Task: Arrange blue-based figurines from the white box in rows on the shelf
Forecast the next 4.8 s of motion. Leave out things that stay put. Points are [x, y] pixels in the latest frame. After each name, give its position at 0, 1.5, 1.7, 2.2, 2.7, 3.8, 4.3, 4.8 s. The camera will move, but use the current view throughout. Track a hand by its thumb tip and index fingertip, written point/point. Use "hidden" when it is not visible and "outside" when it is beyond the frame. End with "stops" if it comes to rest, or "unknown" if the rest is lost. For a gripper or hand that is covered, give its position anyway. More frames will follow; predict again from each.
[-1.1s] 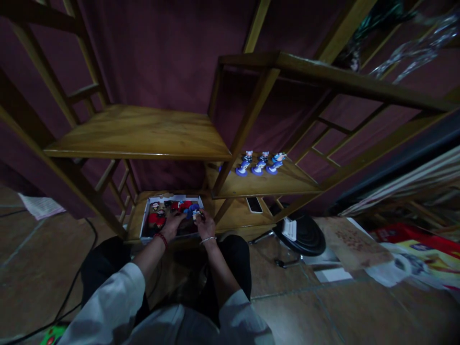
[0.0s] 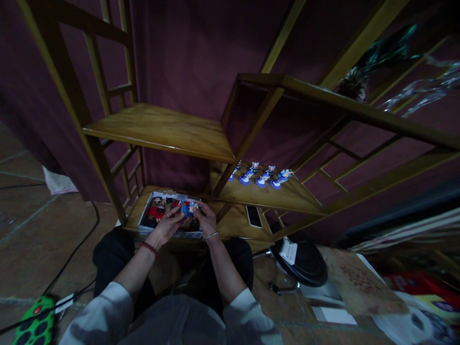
white cow figurine with light blue base: [190, 208] [189, 208] [189, 209] [186, 212] [185, 215] [186, 216] [187, 215] [189, 219]
left hand: [185, 214]/[185, 206] [187, 215]/[186, 208] [186, 216]/[187, 211] [187, 218]/[189, 213] [186, 218]/[185, 215] [186, 221]/[184, 220] [189, 217]/[189, 215] [189, 224]/[188, 221]
right hand: [194, 208]/[195, 202] [190, 211]/[192, 204] [189, 213]/[190, 203] [188, 215]/[185, 207] [186, 217]/[182, 208] [189, 218]/[182, 212] [190, 216]/[186, 206] [192, 219]/[185, 213]

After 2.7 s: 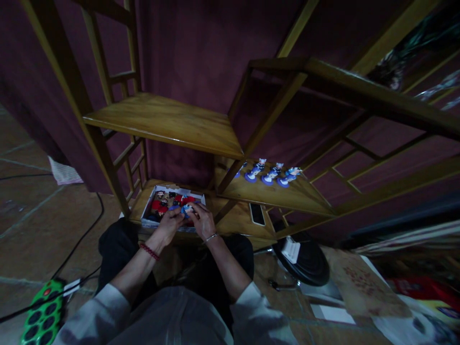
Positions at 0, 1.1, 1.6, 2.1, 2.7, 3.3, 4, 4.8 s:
white cow figurine with light blue base: [188, 210] [188, 211] [190, 210] [192, 214] [202, 220] [242, 232] [303, 231] [330, 201]
left hand: [189, 213]/[188, 210] [188, 216]/[187, 215] [192, 212]/[192, 211] [191, 219]/[191, 216] [201, 226]/[201, 223] [246, 239]/[236, 227] [303, 242]/[303, 230] [321, 211]/[325, 202]
right hand: [189, 212]/[185, 203] [192, 213]/[185, 207] [193, 211]/[189, 202] [195, 215]/[188, 208] [208, 227]/[207, 213] [245, 236]/[242, 228] [301, 241]/[299, 223] [326, 210]/[326, 199]

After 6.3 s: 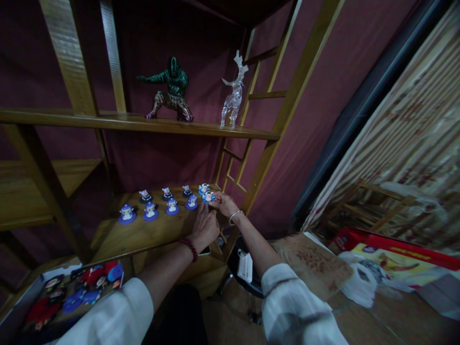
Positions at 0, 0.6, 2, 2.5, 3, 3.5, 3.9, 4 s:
left hand: [215, 220]/[218, 217] [214, 219]/[215, 212] [216, 220]/[216, 212] [216, 221]/[213, 209] stops

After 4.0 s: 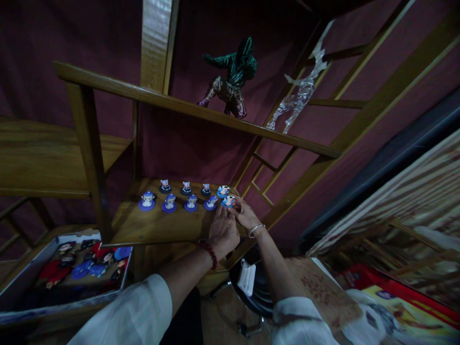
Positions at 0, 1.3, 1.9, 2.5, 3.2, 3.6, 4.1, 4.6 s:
left hand: [237, 229]/[233, 216] [235, 228]/[234, 215] [236, 227]/[233, 214] [235, 226]/[233, 216] [230, 241]/[237, 243] [202, 266]/[210, 267] [157, 297]/[167, 296] [101, 295]/[113, 294]
right hand: [229, 209]/[228, 196] [228, 209]/[228, 196] [228, 209]/[228, 197] [228, 209]/[228, 197] [240, 221]/[235, 217] [212, 246]/[209, 241] [168, 278]/[167, 273] [109, 291]/[111, 282]

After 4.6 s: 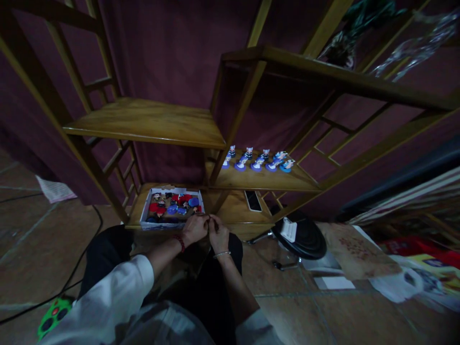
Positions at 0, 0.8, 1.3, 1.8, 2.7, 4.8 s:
light blue round base: [193, 202] [193, 202] hidden hidden hidden [171, 208]
left hand: [205, 222]/[210, 223] [170, 211]/[174, 210] [171, 212]/[174, 211] [169, 212]/[173, 212] [170, 212]/[173, 212] [166, 205]/[164, 205]
right hand: [212, 220]/[208, 216] [190, 209]/[187, 203] [184, 201]/[182, 198] [189, 206]/[186, 201] stops

